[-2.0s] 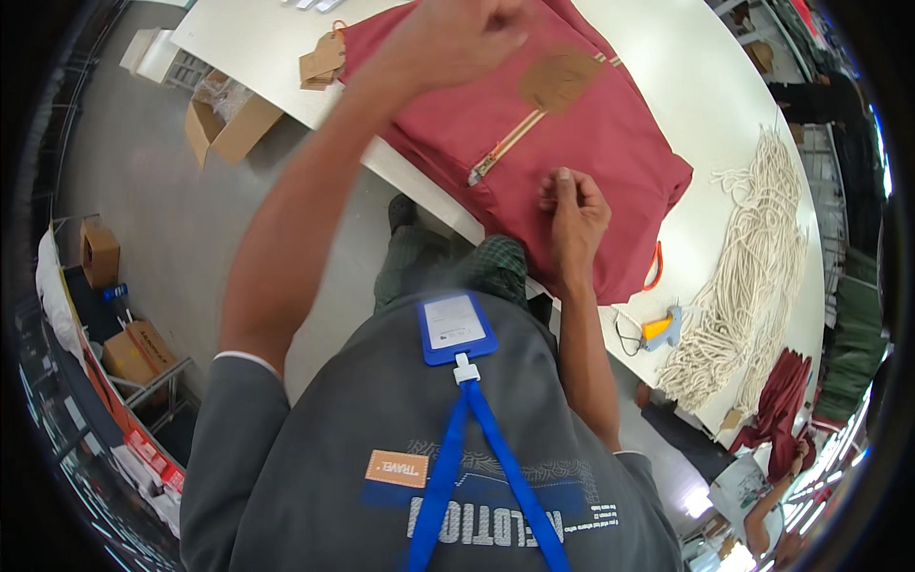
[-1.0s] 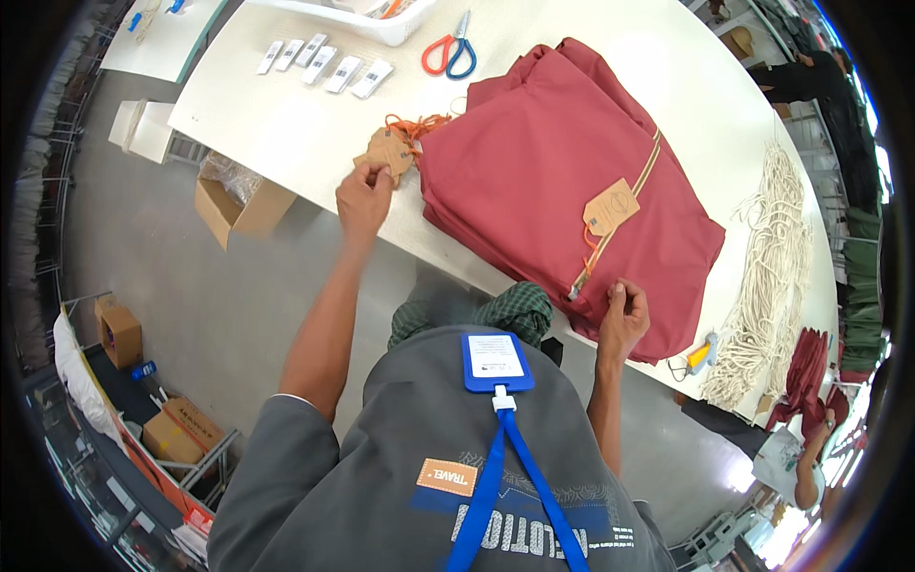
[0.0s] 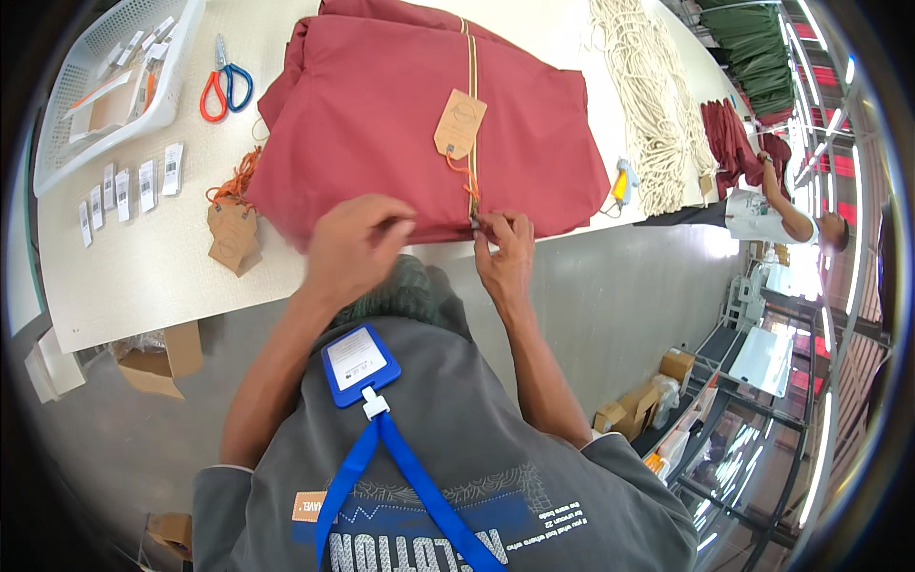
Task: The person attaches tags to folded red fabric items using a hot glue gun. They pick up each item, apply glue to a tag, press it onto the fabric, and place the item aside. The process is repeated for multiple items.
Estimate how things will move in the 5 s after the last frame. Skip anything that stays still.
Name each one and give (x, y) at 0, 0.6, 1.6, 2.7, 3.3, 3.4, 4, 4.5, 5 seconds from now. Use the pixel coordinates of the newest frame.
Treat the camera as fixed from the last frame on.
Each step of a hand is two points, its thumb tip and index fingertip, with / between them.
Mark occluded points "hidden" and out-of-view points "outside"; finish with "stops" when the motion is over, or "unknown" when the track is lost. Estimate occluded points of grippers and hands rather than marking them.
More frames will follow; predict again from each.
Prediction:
gray and yellow tagging gun: (623, 182) (623, 182) (623, 182) (623, 182) (623, 182) (623, 182) (623, 182) (614, 175) (644, 226)
white barcode tag: (123, 194) (123, 194) (123, 194) (131, 192) (130, 195) (127, 198) (119, 259) (262, 243) (521, 188)
left hand: (405, 229)/(405, 215) (454, 217)/(449, 192) (450, 199)/(455, 188) (139, 209)/(125, 215) (133, 212)/(121, 217) (131, 212)/(120, 217) (125, 266)/(127, 259) (284, 273)/(250, 235) (508, 188)/(505, 184)
right hand: (482, 234)/(483, 218) (473, 226)/(474, 216) (466, 217)/(473, 211) (513, 263)/(514, 263) (505, 254)/(503, 254) (501, 256)/(499, 258) (610, 229)/(604, 233) (600, 177)/(614, 186) (667, 218)/(642, 198)

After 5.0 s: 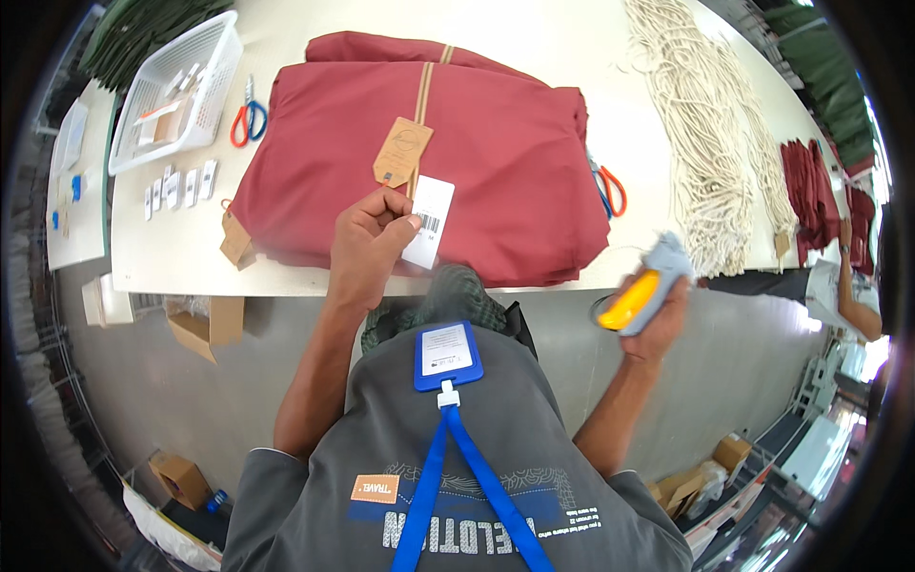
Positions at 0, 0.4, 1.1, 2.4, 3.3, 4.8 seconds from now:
folded red zippered garment: (422, 164) (422, 164) (422, 164) (415, 181) stops
gray and yellow tagging gun: (646, 286) (518, 270) (498, 260) (503, 306) (474, 295) (469, 287)
white barcode tag: (427, 222) (429, 246) (394, 263) (428, 300) (405, 294) (372, 303)
left hand: (416, 222)/(413, 217) (435, 234)/(436, 199) (425, 226)/(427, 225) (404, 235)/(393, 245) (398, 251)/(398, 257) (398, 262)/(403, 267)
right hand: (684, 278)/(651, 248) (523, 261)/(507, 210) (498, 243)/(491, 220) (512, 284)/(475, 288) (473, 263)/(449, 281) (477, 237)/(443, 285)

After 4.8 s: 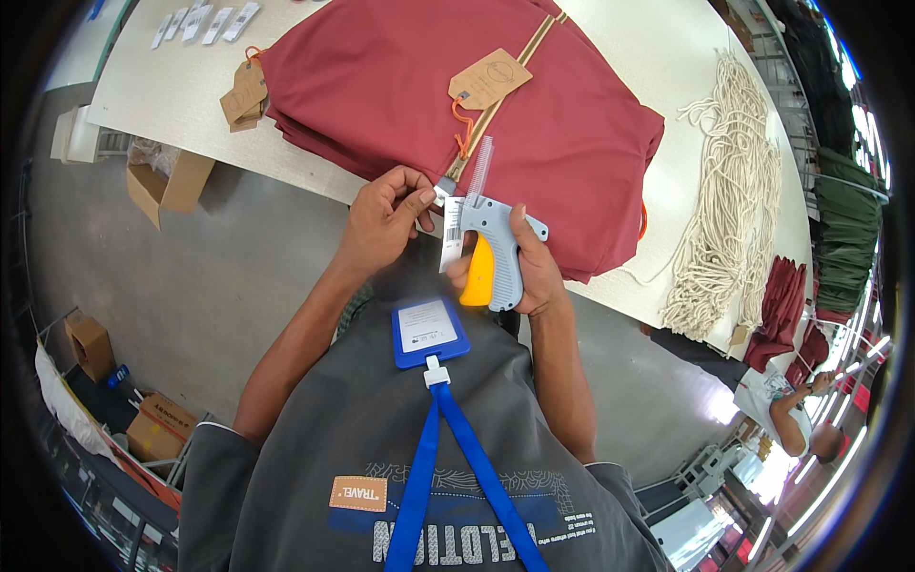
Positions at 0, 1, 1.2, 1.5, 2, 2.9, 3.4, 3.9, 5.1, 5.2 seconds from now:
folded red zippered garment: (472, 114) (471, 113) (471, 114) (473, 111) (468, 110) (476, 104) (484, 115) (484, 115) (525, 130) (531, 127)
gray and yellow tagging gun: (493, 247) (486, 247) (483, 245) (483, 242) (478, 236) (509, 277) (673, 282) (654, 247) (668, 259) (668, 259)
white barcode tag: (452, 233) (448, 233) (446, 229) (445, 226) (445, 229) (437, 228) (432, 219) (441, 153) (413, 122) (403, 115)
left hand: (430, 190)/(430, 197) (425, 193)/(429, 193) (423, 195)/(422, 193) (430, 204)/(428, 198) (435, 206)/(437, 196) (428, 183)/(423, 180) (436, 215)/(411, 182) (439, 135)/(472, 112) (347, 132)/(366, 157) (326, 109)/(343, 118)
right hand: (524, 202)/(463, 234) (518, 203)/(457, 226) (520, 199)/(455, 222) (521, 197)/(457, 223) (511, 193)/(450, 219) (543, 243)/(485, 246) (685, 275)/(680, 262) (662, 245)/(656, 240) (690, 267)/(677, 238) (699, 258)/(689, 230)

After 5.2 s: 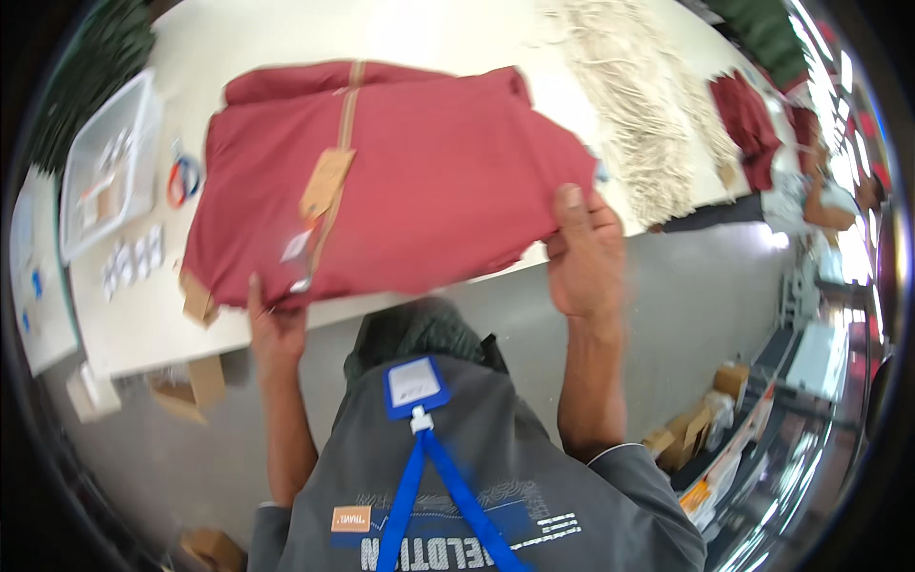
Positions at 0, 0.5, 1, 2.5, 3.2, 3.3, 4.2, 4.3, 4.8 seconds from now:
folded red zippered garment: (379, 186) (436, 249) (732, 237) (768, 115) (768, 119) (768, 119) hidden hidden hidden
white barcode tag: (296, 246) (497, 213) (696, 199) (770, 114) hidden hidden hidden hidden hidden
brown hang tag with orange string: (326, 182) (267, 208) (671, 174) (754, 95) (754, 95) (754, 95) hidden hidden hidden
left hand: (250, 275)/(269, 269) (221, 195)/(220, 188) (552, 48)/(507, 31) (753, 120)/(749, 120) (701, 216)/(698, 213) (688, 260)/(687, 254) (506, 424)/(502, 415) (474, 403)/(472, 394) (355, 268)/(326, 254)
right hand: (555, 185)/(536, 167) (735, 262)/(718, 239) (806, 300)/(803, 281) (781, 165)/(778, 164) (727, 181)/(725, 180) (714, 201)/(710, 201) (423, 294)/(414, 284) (381, 287)/(370, 275) (376, 264)/(366, 250)

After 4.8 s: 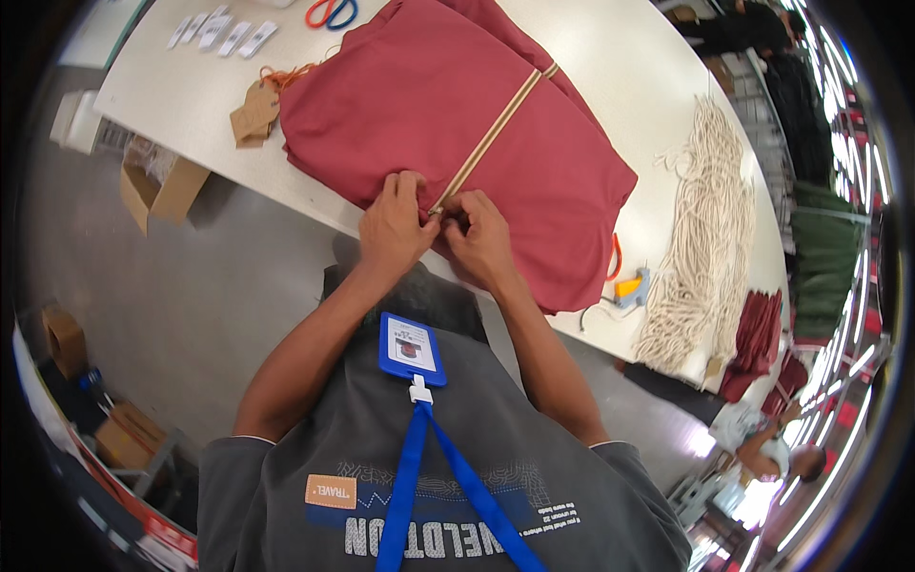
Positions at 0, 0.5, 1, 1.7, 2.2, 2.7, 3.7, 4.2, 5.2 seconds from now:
brown hang tag with orange string: (257, 110) (257, 110) (257, 110) (263, 105) (268, 109) (332, 107) (497, 125) stops
left hand: (426, 215)/(417, 182) (418, 215)/(427, 176) (414, 206)/(419, 173) (268, 114)/(265, 102) (273, 124)/(277, 91) (282, 94)/(305, 74) (426, 217)/(421, 208) (428, 227)/(419, 216) (431, 222)/(428, 219)
right hand: (446, 227)/(449, 209) (435, 221)/(441, 205) (447, 198)/(449, 195) (444, 220)/(447, 213) (375, 146)/(384, 126) (330, 122)/(328, 112) (461, 204)/(461, 195) (456, 209)/(462, 194) (445, 212)/(447, 196)

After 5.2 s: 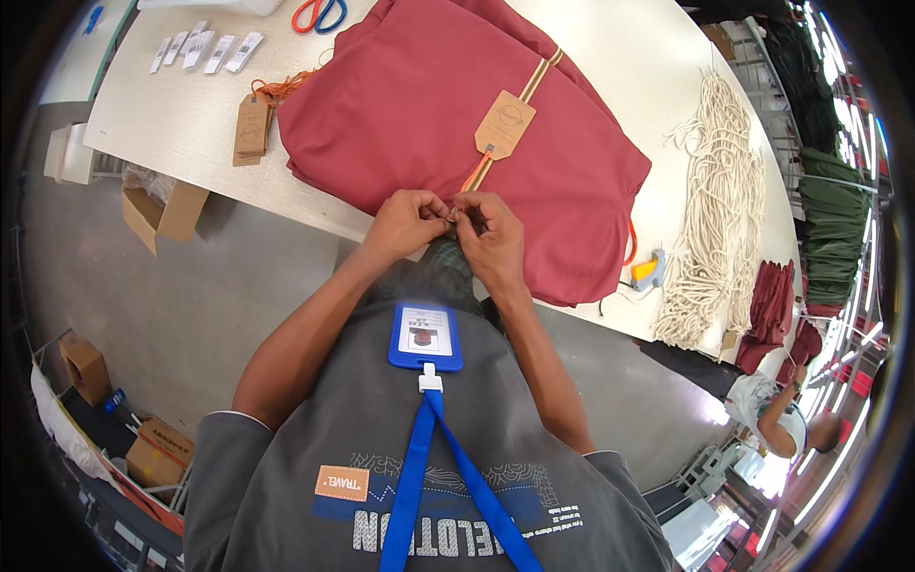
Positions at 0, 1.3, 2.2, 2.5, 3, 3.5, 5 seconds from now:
brown hang tag with orange string: (505, 124) (481, 156) (464, 168) (482, 194) (466, 216) (468, 215) (430, 217)
left hand: (446, 223)/(442, 219) (404, 240)/(405, 243) (428, 245)/(419, 247) (413, 241)/(410, 248) (407, 231)/(406, 241) (392, 212)/(401, 226) (434, 225)/(438, 207)
right hand: (460, 213)/(461, 198) (485, 185)/(499, 173) (462, 184)/(480, 170) (483, 199)/(476, 196) (469, 213)/(457, 212) (472, 212)/(461, 208) (459, 223)/(450, 206)

